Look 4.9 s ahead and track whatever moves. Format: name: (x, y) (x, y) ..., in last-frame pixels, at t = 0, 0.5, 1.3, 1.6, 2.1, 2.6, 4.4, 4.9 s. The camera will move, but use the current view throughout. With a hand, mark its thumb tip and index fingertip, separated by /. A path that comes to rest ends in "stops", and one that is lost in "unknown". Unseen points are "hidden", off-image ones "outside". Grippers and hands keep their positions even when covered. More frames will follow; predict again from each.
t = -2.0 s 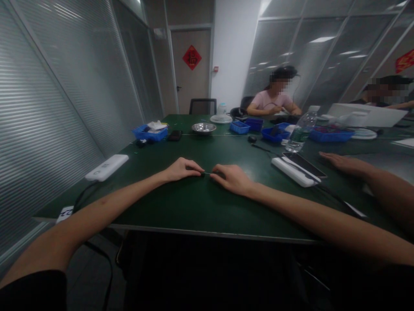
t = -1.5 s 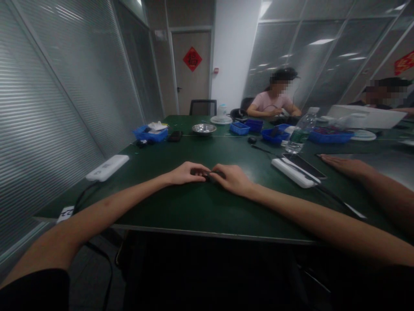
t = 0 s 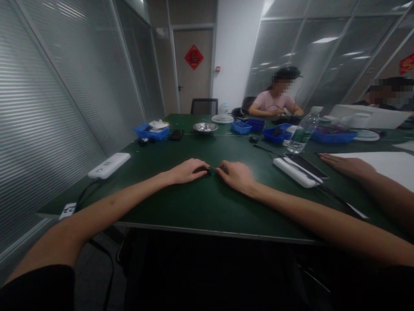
small black plastic part: (209, 173) (194, 160) (168, 152) (168, 154) (169, 153) (166, 150) (150, 143) (150, 142)
left hand: (206, 174)/(211, 171) (193, 162)/(195, 159) (168, 156)/(169, 151) (168, 156)/(167, 154) (168, 156)/(168, 153) (167, 151)/(167, 148) (147, 150)/(151, 148) (148, 149)/(149, 146)

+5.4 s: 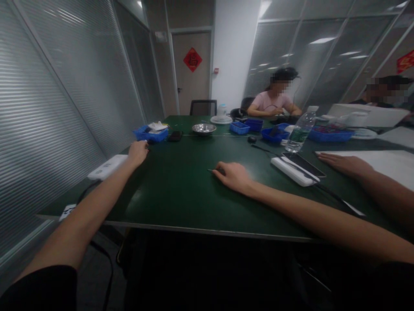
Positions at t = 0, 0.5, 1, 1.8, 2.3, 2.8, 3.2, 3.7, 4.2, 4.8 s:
small black plastic part: (150, 143) (150, 143) (158, 150) (202, 172) (204, 176) (206, 177) (206, 177) (206, 177) (194, 163) (154, 150)
right hand: (215, 171)/(218, 171) (215, 172)/(218, 171) (215, 172)/(218, 171) (212, 175)/(213, 172) stops

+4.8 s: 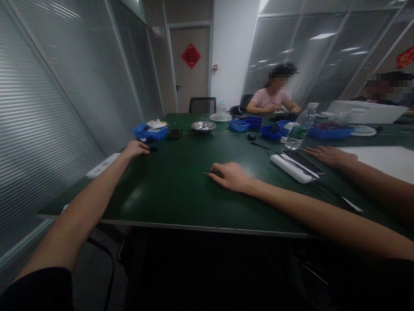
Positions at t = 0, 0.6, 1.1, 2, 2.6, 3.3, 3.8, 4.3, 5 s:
small black plastic part: (153, 149) (153, 149) (153, 149) (154, 149) (155, 147) (166, 151) (163, 149) (146, 140) (145, 140)
left hand: (149, 153)/(149, 150) (152, 146)/(153, 145) (150, 144)/(152, 144) (155, 149)/(154, 148) (156, 149)/(155, 148) (167, 152)/(166, 150) (165, 151)/(163, 149) (146, 136)/(144, 135) (142, 137)/(143, 137)

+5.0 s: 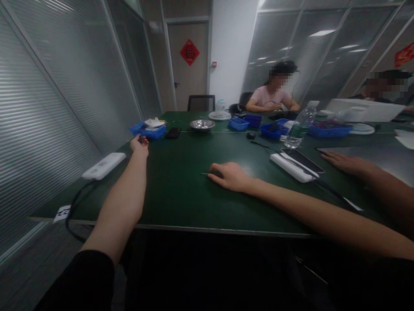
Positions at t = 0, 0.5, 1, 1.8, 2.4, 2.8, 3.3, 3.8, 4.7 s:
small black plastic part: (143, 139) (140, 140) (143, 139) (141, 140) (156, 140) (200, 168) (202, 171) (201, 174) (205, 174)
left hand: (140, 136)/(140, 135) (137, 136)/(139, 135) (140, 138)/(141, 136) (138, 136)/(140, 136) (155, 135)/(155, 134) (199, 166)/(202, 165) (200, 172)/(205, 170) (198, 173)/(204, 172) (203, 179)/(211, 168)

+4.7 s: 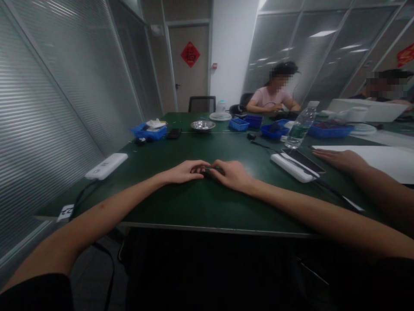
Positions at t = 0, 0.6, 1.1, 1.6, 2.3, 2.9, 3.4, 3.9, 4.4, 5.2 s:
small black plastic part: (206, 175) (159, 152) (153, 152) (153, 152) (155, 151) (197, 171) (205, 176) (206, 176) (205, 175) (205, 179)
left hand: (204, 179)/(211, 168) (158, 154)/(161, 151) (146, 155)/(144, 154) (154, 149)/(153, 147) (155, 153)/(155, 150) (194, 173)/(197, 169) (202, 178)/(205, 174) (204, 178)/(208, 165) (203, 177)/(205, 172) (204, 185)/(210, 176)

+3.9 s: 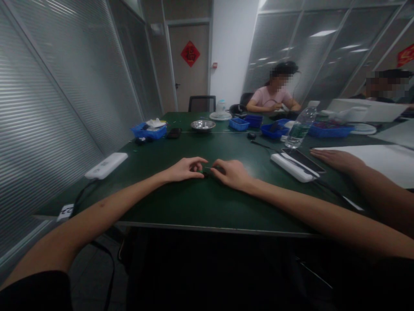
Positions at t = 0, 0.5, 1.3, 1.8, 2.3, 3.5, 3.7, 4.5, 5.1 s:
small black plastic part: (206, 175) (205, 175) (206, 178) (193, 167) (158, 151) (158, 151) (158, 151) (159, 151) (184, 156)
left hand: (204, 177)/(208, 165) (204, 177)/(206, 172) (204, 184)/(210, 176) (191, 169)/(195, 167) (156, 153)/(154, 151) (156, 149)/(156, 146) (157, 149)/(157, 146) (159, 152)/(160, 149) (181, 157)/(184, 154)

